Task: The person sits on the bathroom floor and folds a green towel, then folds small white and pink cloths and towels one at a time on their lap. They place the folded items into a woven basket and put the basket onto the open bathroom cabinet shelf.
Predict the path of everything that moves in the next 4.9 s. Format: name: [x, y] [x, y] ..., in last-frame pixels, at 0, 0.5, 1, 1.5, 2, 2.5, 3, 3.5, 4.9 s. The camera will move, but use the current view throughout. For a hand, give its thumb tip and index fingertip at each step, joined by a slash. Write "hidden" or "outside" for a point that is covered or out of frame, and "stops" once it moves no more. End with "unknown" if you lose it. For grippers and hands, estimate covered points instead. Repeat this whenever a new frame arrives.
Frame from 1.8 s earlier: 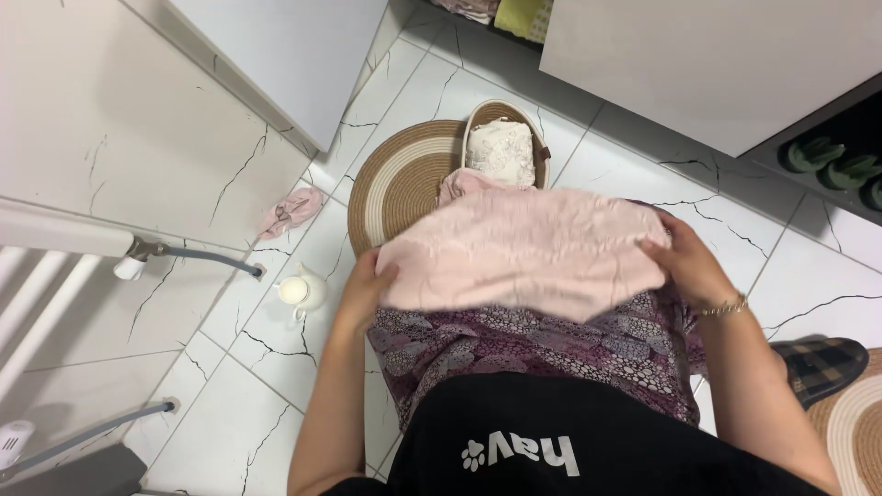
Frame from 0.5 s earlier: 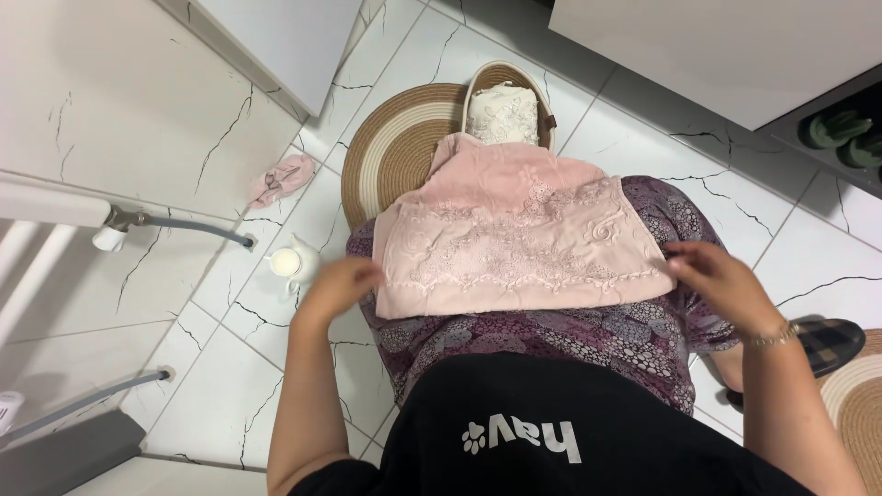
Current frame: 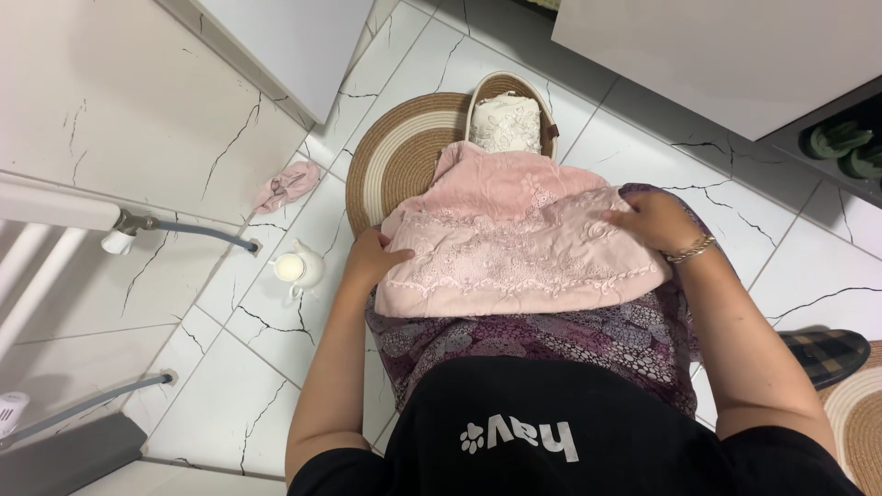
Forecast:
pink lace-trimmed towel: [515, 240] [519, 193] [555, 260] [531, 271] [540, 266] [550, 271] [556, 275] [544, 234] [568, 145]
left hand: [412, 256]/[384, 243] [361, 222]/[351, 194] [341, 271]/[331, 243] [405, 282]/[409, 264] [489, 290]/[514, 265] [543, 213]/[539, 181] [536, 233]/[528, 230] [521, 206]/[531, 190] [506, 175]/[475, 174]
right hand: [601, 218]/[622, 224] [676, 180]/[671, 158] [763, 252]/[767, 238] [660, 238]/[669, 245] [637, 284]/[632, 270] [662, 312]/[659, 310] [610, 342]/[611, 325] [571, 254]/[585, 207] [583, 176]/[584, 133]

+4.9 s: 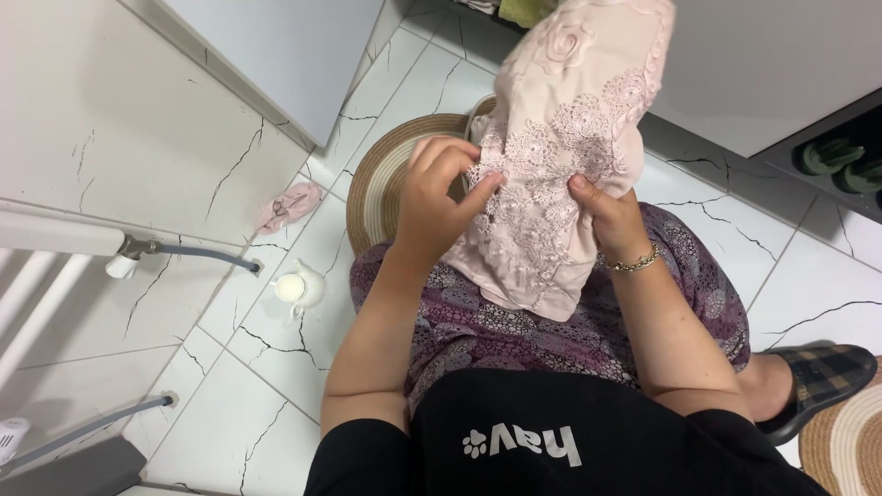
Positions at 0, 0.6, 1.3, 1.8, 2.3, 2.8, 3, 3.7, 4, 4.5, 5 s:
pink lace-trimmed towel: [558, 152] [562, 158] [542, 184] [519, 183] [548, 162] [537, 227] [537, 222] [565, 185] [587, 154] [566, 152] [535, 161]
left hand: [499, 179]/[470, 179] [438, 148]/[422, 137] [525, 208]/[513, 182] [511, 182]/[524, 161] [499, 155]/[496, 108] [526, 185]/[532, 144] [517, 192]/[514, 151] [481, 177]/[481, 142] [539, 243]/[508, 163] [513, 205]/[510, 186] [493, 194]/[495, 165]
right hand: [574, 181]/[573, 142] [581, 178]/[575, 145] [583, 173]/[558, 145] [562, 197]/[525, 172] [560, 192]/[561, 148] [578, 193]/[559, 141] [568, 190]/[561, 146] [592, 174]/[618, 125] [599, 168]/[660, 117] [589, 174]/[624, 132] [569, 184]/[541, 165]

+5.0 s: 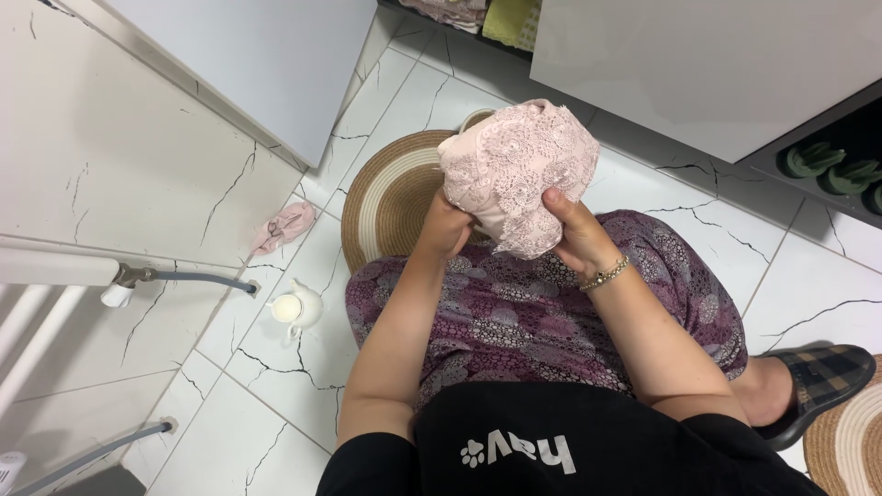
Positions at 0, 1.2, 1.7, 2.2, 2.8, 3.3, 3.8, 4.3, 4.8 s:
pink lace-trimmed towel: [521, 172] [558, 150] [534, 180] [493, 160] [508, 198] [506, 204] [505, 208] [485, 213] [489, 209]
oval woven basket: [474, 121] [474, 121] [474, 121] [524, 194] [500, 165] [499, 170] stops
folded white lace cloth: [483, 151] [483, 151] [483, 151] [483, 151] [483, 151] [483, 151] [483, 151] [508, 157] [512, 157]
left hand: [482, 207]/[483, 178] [515, 189]/[489, 137] [525, 210]/[498, 164] [487, 176]/[472, 153] [487, 218]/[492, 169] [484, 216]/[492, 177] [478, 220]/[482, 207] [485, 171]/[486, 158] [505, 151]/[501, 146]
right hand: [553, 194]/[527, 176] [560, 179]/[603, 149] [553, 201]/[549, 164] [538, 170]/[543, 157] [535, 211]/[548, 189] [537, 196]/[547, 166] [538, 184]/[539, 158] [497, 208]/[496, 188] [498, 208]/[497, 197]

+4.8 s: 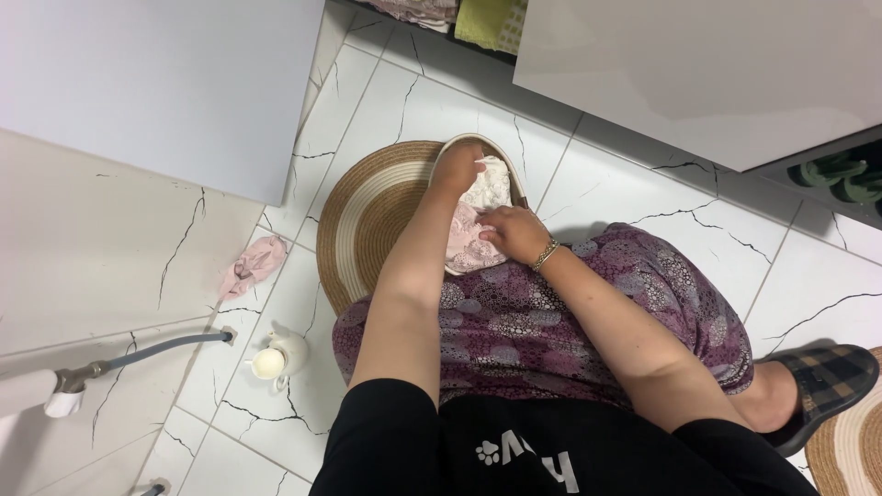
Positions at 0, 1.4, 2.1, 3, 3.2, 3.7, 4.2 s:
folded white lace cloth: [489, 183] [457, 196] [457, 196] [463, 186] [466, 185] [453, 194] [453, 194]
left hand: [482, 166]/[477, 160] [478, 231]/[454, 228] [463, 261]/[443, 223] [461, 207]/[465, 184] [455, 190]/[461, 171] [475, 255]/[453, 222] [465, 273]/[444, 219]
right hand: [479, 238]/[477, 224] [492, 214]/[493, 202] [476, 254]/[480, 209] [478, 271]/[465, 215] [481, 270]/[465, 222] [468, 262]/[464, 216] [475, 227]/[478, 199]

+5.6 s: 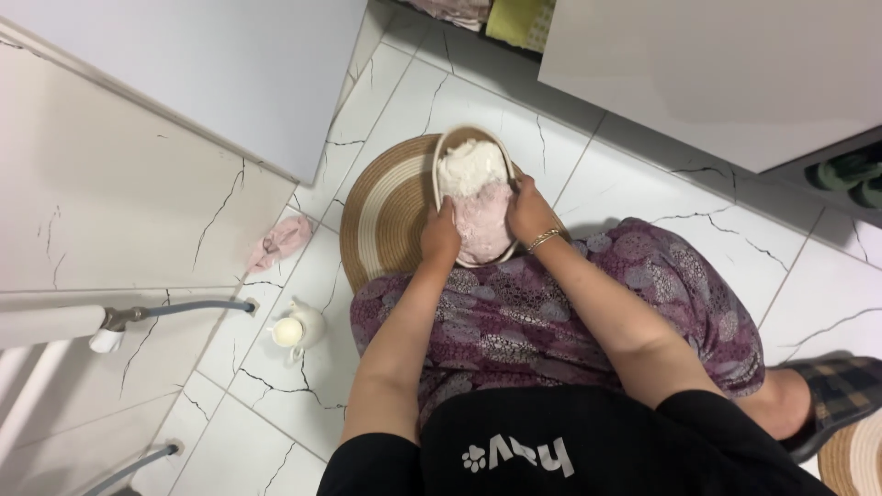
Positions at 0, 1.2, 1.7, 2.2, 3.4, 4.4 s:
pink lace-trimmed towel: [482, 225] [597, 277] [867, 193] outside outside outside
oval woven basket: [475, 196] [634, 279] outside outside outside outside
folded white lace cloth: [471, 167] [685, 274] outside outside outside outside
left hand: [449, 226]/[448, 195] [611, 191]/[634, 174] [647, 206]/[665, 197] [652, 201]/[663, 189] [834, 228]/outside [724, 199]/[755, 136]
right hand: [514, 193]/[520, 176] [739, 295]/[704, 282] outside outside outside outside

